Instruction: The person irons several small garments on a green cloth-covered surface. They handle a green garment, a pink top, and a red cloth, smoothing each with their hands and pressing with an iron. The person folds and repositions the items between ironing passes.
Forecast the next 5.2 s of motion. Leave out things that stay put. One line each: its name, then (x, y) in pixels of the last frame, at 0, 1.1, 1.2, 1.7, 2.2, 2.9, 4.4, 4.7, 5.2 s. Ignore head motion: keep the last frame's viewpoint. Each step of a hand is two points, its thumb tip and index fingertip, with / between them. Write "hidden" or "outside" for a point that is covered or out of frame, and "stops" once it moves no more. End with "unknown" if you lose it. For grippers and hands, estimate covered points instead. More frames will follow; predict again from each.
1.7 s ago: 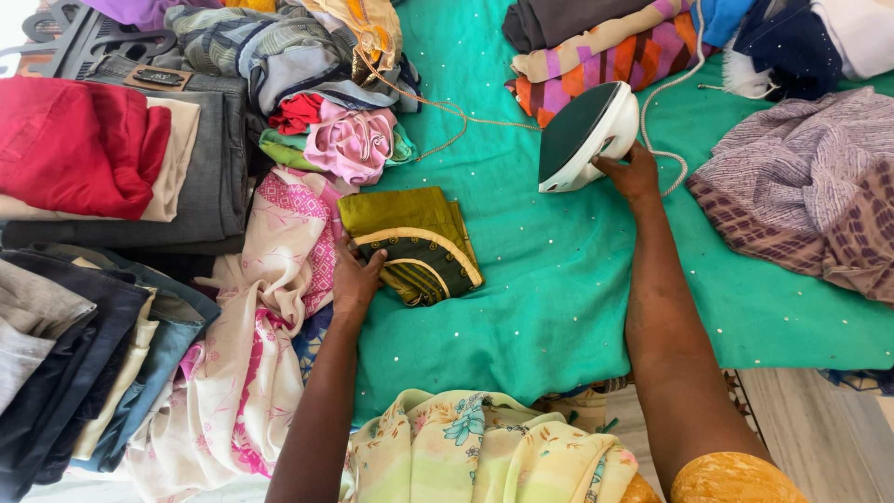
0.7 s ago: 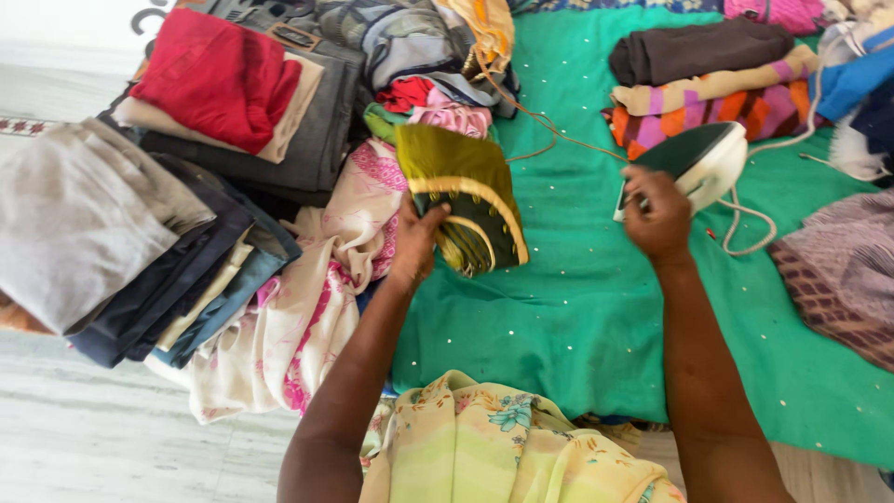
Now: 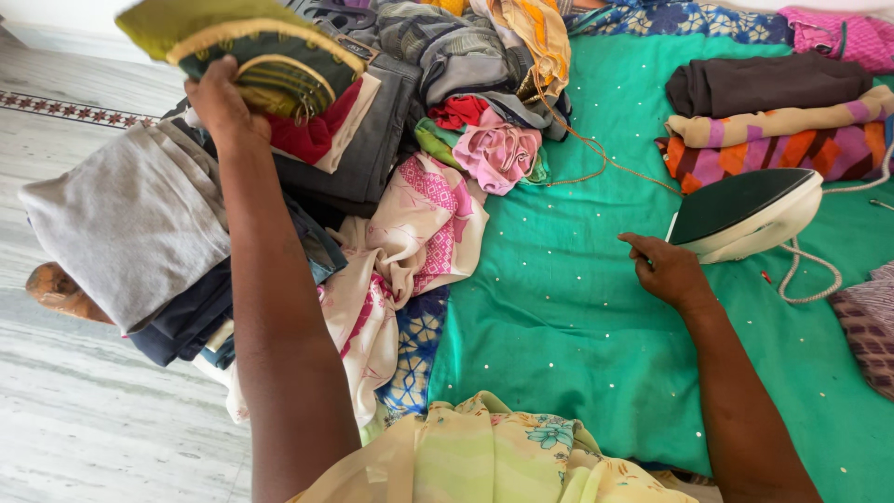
folded olive green blouse with gold trim: (251, 49) (260, 96) stops
small pink strappy top: (496, 154) (509, 151) (511, 150) (556, 190) (598, 168) (513, 263) (564, 245) (567, 278) (523, 260)
left hand: (231, 63)/(204, 53) (480, 153)/(481, 135) (488, 140)/(486, 123) (560, 105)/(567, 92) (591, 46)/(576, 53) (444, 274)/(431, 249) (467, 207)/(460, 198) (548, 239)/(543, 220) (465, 209)/(461, 200)
right hand: (639, 258)/(623, 235) (635, 256)/(621, 242) (635, 255)/(621, 242) (554, 309)/(555, 283) (598, 262)/(612, 219) (600, 272)/(612, 262) (695, 212)/(697, 215) (617, 239)/(622, 229) (614, 247)/(616, 241)

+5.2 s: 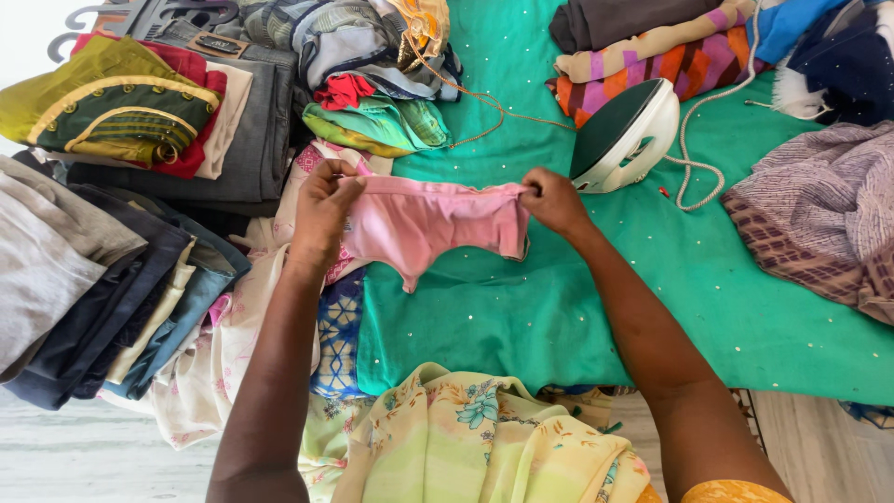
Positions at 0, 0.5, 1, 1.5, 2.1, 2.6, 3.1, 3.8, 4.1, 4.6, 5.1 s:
white electric iron: (626, 137) (626, 137) (626, 137) (617, 136) (456, 233) (457, 194) (483, 235) (531, 201) (560, 184) (590, 163) (582, 157)
small pink strappy top: (433, 221) (482, 246) (496, 168) (470, 220) (466, 246) (466, 246) (466, 246) (466, 246) (477, 225) (471, 107) (487, 226)
left hand: (361, 181)/(355, 173) (473, 220)/(479, 179) (438, 183)/(447, 178) (452, 263)/(442, 251) (465, 273)/(457, 272) (462, 279)/(458, 278) (459, 271)/(450, 263) (456, 269)/(447, 255) (468, 245)/(439, 243) (459, 129)/(453, 102) (463, 271)/(470, 258)
right hand: (524, 193)/(526, 188) (494, 216)/(490, 167) (641, 143)/(683, 107) (629, 152)/(639, 142) (461, 220)/(455, 180) (470, 177)/(455, 149) (486, 222)/(475, 191) (539, 179)/(531, 154) (573, 176)/(577, 143) (605, 154)/(634, 126) (598, 158)/(622, 128)

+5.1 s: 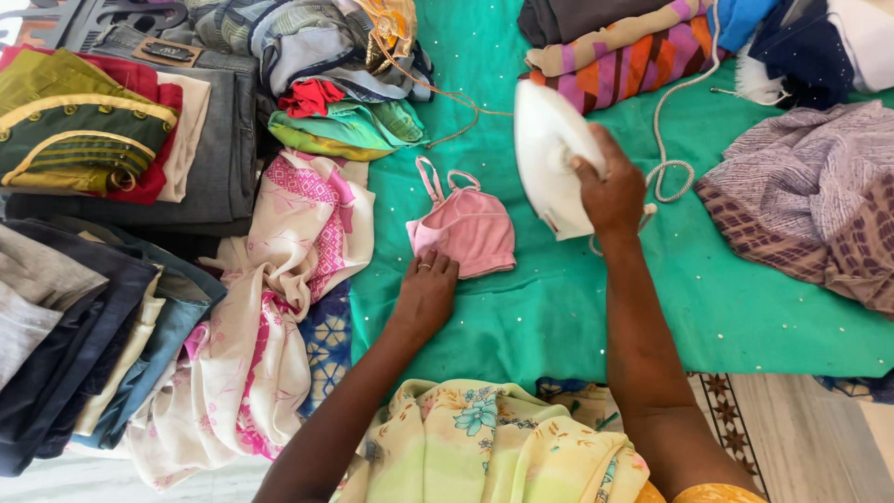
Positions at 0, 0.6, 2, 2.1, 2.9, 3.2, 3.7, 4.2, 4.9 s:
white electric iron: (557, 158) (435, 219) (556, 134) (563, 134) (543, 142) (541, 163) (530, 147) (528, 144) (523, 145)
left hand: (445, 280)/(451, 266) (454, 290)/(452, 293) (463, 291)/(451, 295) (463, 291)/(451, 294) (462, 289)/(452, 293) (463, 289)/(451, 293) (463, 289)/(452, 293) (463, 287)/(453, 292) (455, 280)/(461, 263)
right hand: (574, 158)/(595, 126) (454, 216)/(442, 185) (562, 150)/(579, 135) (567, 152)/(583, 134) (551, 154)/(567, 138) (555, 147)/(565, 138) (543, 147)/(554, 135) (544, 153)/(551, 136) (540, 154)/(558, 131)

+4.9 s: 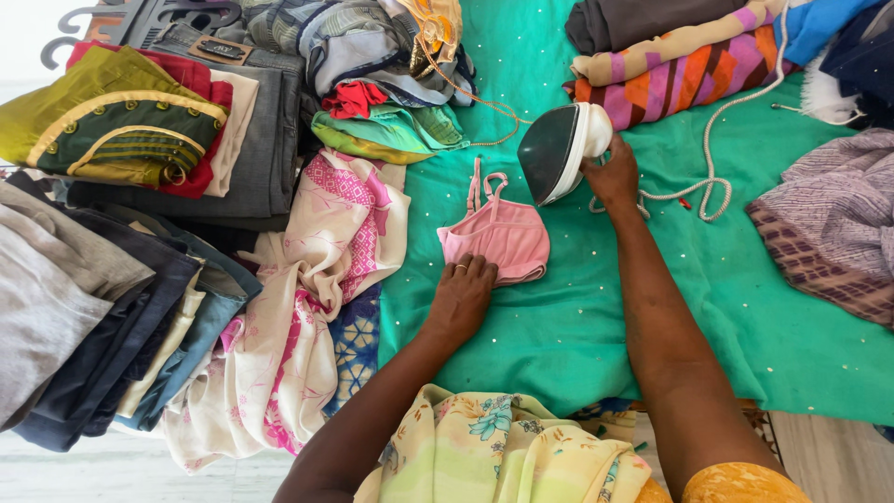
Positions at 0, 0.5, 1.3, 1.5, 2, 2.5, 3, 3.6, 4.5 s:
small pink strappy top: (497, 240) (497, 240) (490, 233) (491, 234) (491, 246) (493, 246) (503, 243) (478, 227) (109, 116)
left hand: (483, 285)/(490, 269) (478, 284)/(483, 267) (482, 272)/(484, 257) (471, 259)/(470, 255) (395, 207)/(389, 193) (445, 223)/(427, 204) (465, 263)/(444, 227) (410, 211)/(403, 203) (418, 210)/(414, 196)
right hand: (579, 161)/(600, 137) (617, 164)/(619, 131) (499, 277)/(473, 251) (507, 284)/(482, 256) (504, 277)/(487, 255) (509, 276)/(482, 254) (483, 294)/(479, 262) (476, 242)/(470, 220) (73, 90)/(106, 81)

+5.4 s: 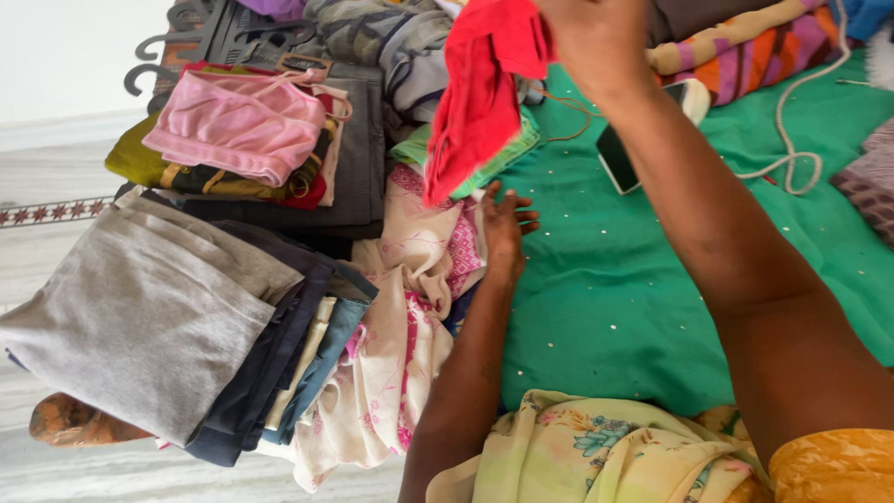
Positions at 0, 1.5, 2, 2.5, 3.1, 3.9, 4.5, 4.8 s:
small red garment: hidden (705, 199) (648, 282) (654, 274) (642, 273) (643, 275) (657, 269) (657, 276)
left hand: (511, 192)/(503, 186) (539, 223)/(537, 189) (613, 379)/(610, 336) (633, 346)/(632, 311) (611, 335)/(622, 307) (638, 346)/(635, 303) (671, 307)/(658, 269) (631, 317)/(630, 282)

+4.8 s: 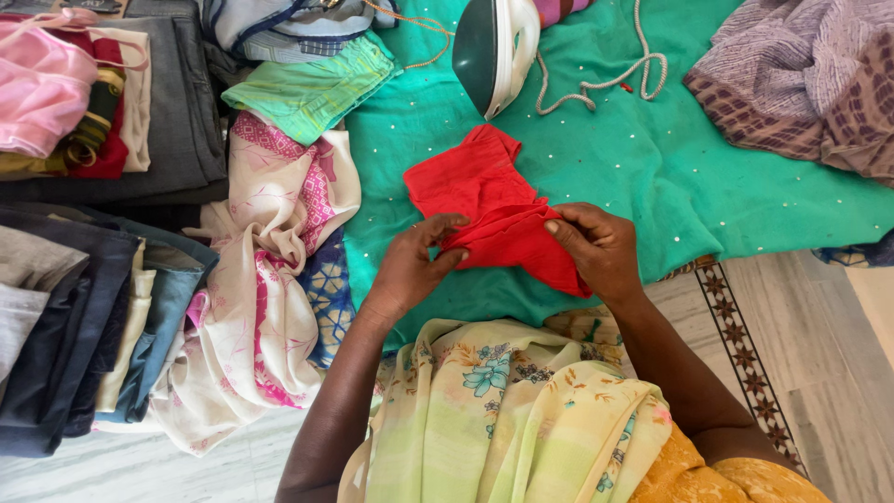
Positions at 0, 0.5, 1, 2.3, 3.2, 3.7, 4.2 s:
small red garment: (492, 210) (471, 203) (464, 201) (387, 70) (430, 198) (424, 183) (418, 175)
left hand: (469, 255)/(467, 219) (476, 274)/(459, 211) (463, 260)/(459, 241) (225, 5)/outside (407, 183)/(423, 164) (429, 236)/(411, 201) (392, 191)/(382, 179)
right hand: (551, 227)/(551, 216) (514, 260)/(514, 229) (490, 273)/(486, 226) outside (497, 249)/(486, 218) (492, 211)/(481, 187) (442, 145)/(441, 116)

